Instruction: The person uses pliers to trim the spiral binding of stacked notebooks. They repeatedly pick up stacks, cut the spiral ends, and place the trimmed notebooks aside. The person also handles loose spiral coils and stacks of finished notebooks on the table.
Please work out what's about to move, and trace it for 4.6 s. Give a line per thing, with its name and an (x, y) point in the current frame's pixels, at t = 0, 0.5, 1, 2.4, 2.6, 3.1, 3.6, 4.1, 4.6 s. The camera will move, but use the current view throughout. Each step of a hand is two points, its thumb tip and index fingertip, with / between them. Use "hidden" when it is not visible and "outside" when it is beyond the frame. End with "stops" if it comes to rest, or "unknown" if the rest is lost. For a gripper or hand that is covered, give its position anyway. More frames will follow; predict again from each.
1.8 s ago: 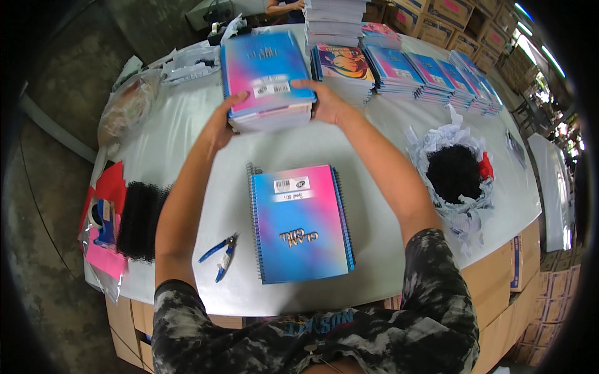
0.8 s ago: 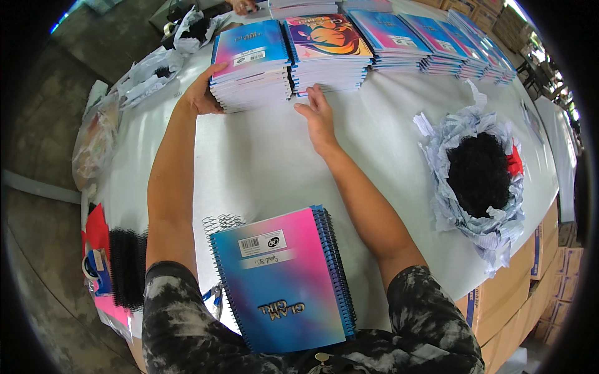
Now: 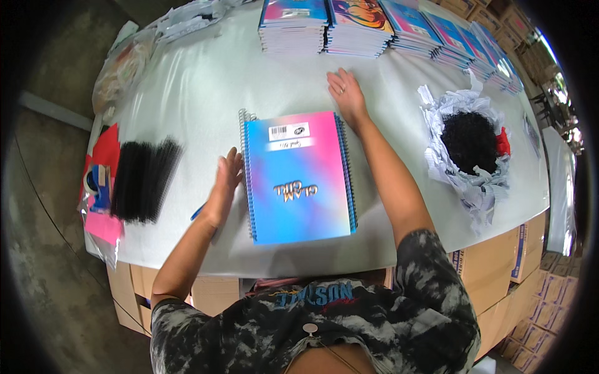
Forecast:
stack of blue-pink spiral notebooks: (298, 178) (337, 196) (346, 196) (357, 190) (359, 193) (361, 188) (358, 190) stops
blue-handled cutting pliers: (199, 212) (199, 212) (199, 212) (199, 212) (199, 212) (199, 212) (199, 212) (199, 212) (224, 213)
left hand: (219, 154)/(235, 145) (330, 227)/(297, 198) (248, 139)/(290, 139) (259, 205)/(287, 182) (266, 205)/(289, 195) (271, 178)/(296, 190) (269, 178)/(280, 176) (259, 183)/(236, 168) (233, 215)/(214, 201)
right hand: (350, 74)/(340, 70) (385, 160)/(357, 148) (422, 235)/(413, 203) (364, 247)/(395, 223) (385, 247)/(424, 207) (395, 257)/(418, 212) (393, 256)/(420, 213) (403, 262)/(434, 227) (273, 202)/(276, 183)

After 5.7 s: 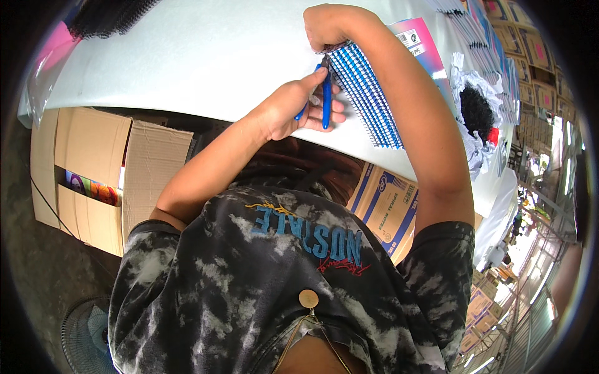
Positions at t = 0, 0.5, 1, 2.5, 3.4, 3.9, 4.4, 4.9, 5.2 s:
blue-handled cutting pliers: (318, 92) (319, 93) (319, 92) (334, 92) (348, 81) (355, 79) (322, 12) (326, 73) (283, 39)
bunch of black spiral offcuts: hidden hidden hidden (329, 40) (330, 31) (329, 29) (436, 41) (322, 125) (503, 144)
left hand: (321, 66)/(340, 93) (321, 66)/(337, 95) (320, 65)/(336, 94) (338, 65)/(352, 95) (345, 46)/(363, 84) (344, 53)/(359, 88) (320, 36)/(305, 12) (334, 97)/(324, 71) (306, 66)/(286, 49)
right hand: (320, 48)/(325, 41) (325, 46)/(327, 40) (328, 43)/(328, 38) (316, 40)/(329, 35) (307, 21)/(319, 27) (298, 16)/(317, 23) (446, 22)/(436, 21) (338, 103)/(319, 104) (518, 144)/(512, 129)

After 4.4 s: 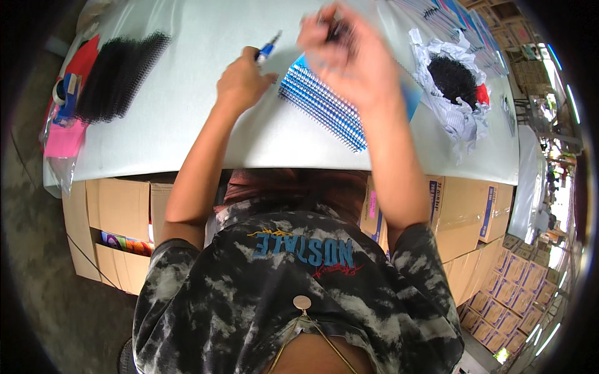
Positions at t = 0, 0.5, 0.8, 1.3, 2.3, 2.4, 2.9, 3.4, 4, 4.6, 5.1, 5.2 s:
blue-handled cutting pliers: (263, 53) (266, 108) (220, 98) (239, 111) (281, 114) (275, 111) (282, 108) (278, 100) (275, 112) (274, 106) (272, 108) (273, 121)
bunch of black spiral offcuts: (338, 33) (289, 150) (482, 96) hidden hidden hidden hidden hidden hidden hidden hidden hidden
left hand: (271, 74)/(253, 58) (280, 124)/(267, 106) (242, 110)/(229, 101) (240, 119)/(244, 117) (267, 91)/(306, 111) (261, 87)/(303, 108) (268, 91)/(302, 111) (286, 104)/(277, 111) (280, 103)/(281, 116) (280, 107)/(273, 116) (277, 109)/(271, 120) (270, 103)/(283, 122)
right hand: (338, 10)/(325, 17) (298, 127)/(279, 134) (496, 88)/(484, 75) (503, 100)/(495, 94) (313, 87)/(313, 67) (313, 86)/(313, 67) (315, 88)/(317, 60) (314, 89)/(318, 55) (312, 94)/(312, 47) (310, 92)/(312, 46) (306, 97)/(309, 48) (303, 96)/(310, 48)

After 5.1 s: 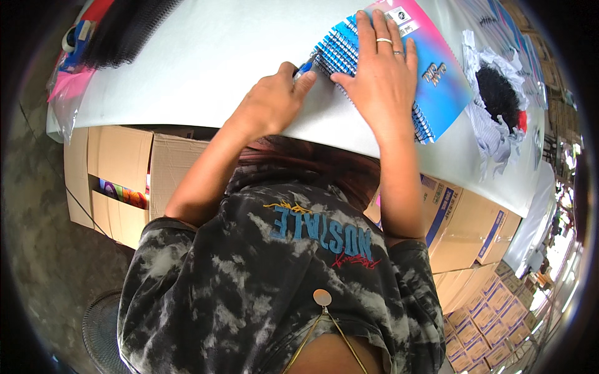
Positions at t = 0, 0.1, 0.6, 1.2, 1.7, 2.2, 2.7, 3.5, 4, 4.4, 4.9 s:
stack of blue-pink spiral notebooks: (394, 71) (394, 71) (394, 71) (394, 71) (394, 71) (394, 71) (394, 71) (394, 71) (385, 68) (353, 33) (345, 25)
blue-handled cutting pliers: (302, 71) (300, 85) (287, 84) (290, 87) (298, 70) (289, 84) (286, 90) (295, 70) (207, 44) stops
left hand: (307, 73)/(297, 84) (300, 65)/(311, 88) (298, 65)/(290, 87) (285, 58)/(315, 91) (304, 69)/(288, 86) (281, 56)/(314, 88) (283, 61)/(309, 95) (291, 83)/(277, 69) (304, 84)/(281, 54) (312, 4)/(304, 0) (289, 8)/outside
right hand: (342, 67)/(358, 13) (339, 65)/(359, 14) (335, 63)/(362, 14) (338, 67)/(346, 10) (339, 63)/(345, 10) (337, 61)/(344, 9) (346, 54)/(335, 11) (340, 59)/(343, 13) (460, 60)/(433, 60) (410, 61)/(387, 48) (418, 45)/(378, 29)

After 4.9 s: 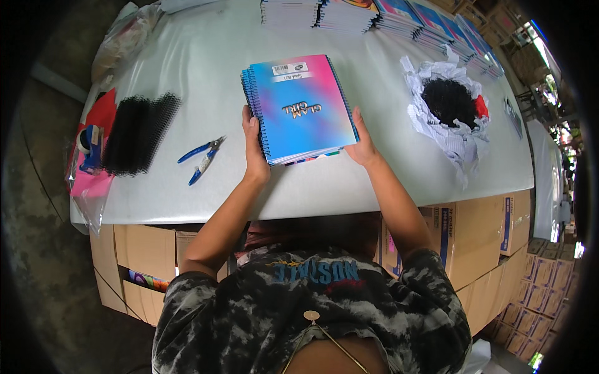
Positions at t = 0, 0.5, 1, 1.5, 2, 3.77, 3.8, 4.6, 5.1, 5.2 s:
stack of blue-pink spiral notebooks: (299, 110) (297, 119) (299, 122) (237, 54) (227, 15) (233, 5) stops
left hand: (251, 118)/(250, 104) (271, 180)/(250, 138) (282, 175)/(259, 145) (228, 97)/(212, 88) (215, 44)/(202, 40) (233, 43)/(212, 37) (236, 45)/(216, 38) unknown
right hand: (355, 105)/(324, 104) (333, 166)/(337, 130) (328, 160)/(327, 141) (264, 83)/(270, 65) (243, 39)/(259, 26) outside (282, 1)/outside outside (236, 5)/(231, 2) (236, 5)/(231, 2)

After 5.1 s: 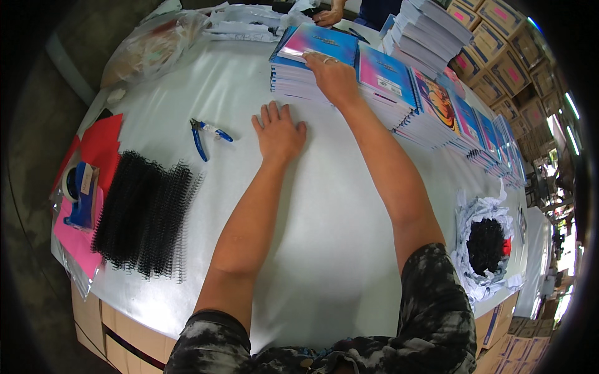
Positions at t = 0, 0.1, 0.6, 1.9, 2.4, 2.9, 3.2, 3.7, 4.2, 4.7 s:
single blue-pink spiral notebook: (318, 47) (317, 46) (353, 31) (365, 84) (392, 60) (380, 67) (381, 73) stops
right hand: (314, 65)/(308, 58) (314, 66)/(309, 59) (366, 42)/(363, 34) (458, 103)/(471, 100) (403, 86)/(393, 72) (380, 93)/(379, 78) (364, 169)/(371, 139) (325, 252)/(329, 217) (334, 240)/(336, 211) (317, 271)/(322, 239)

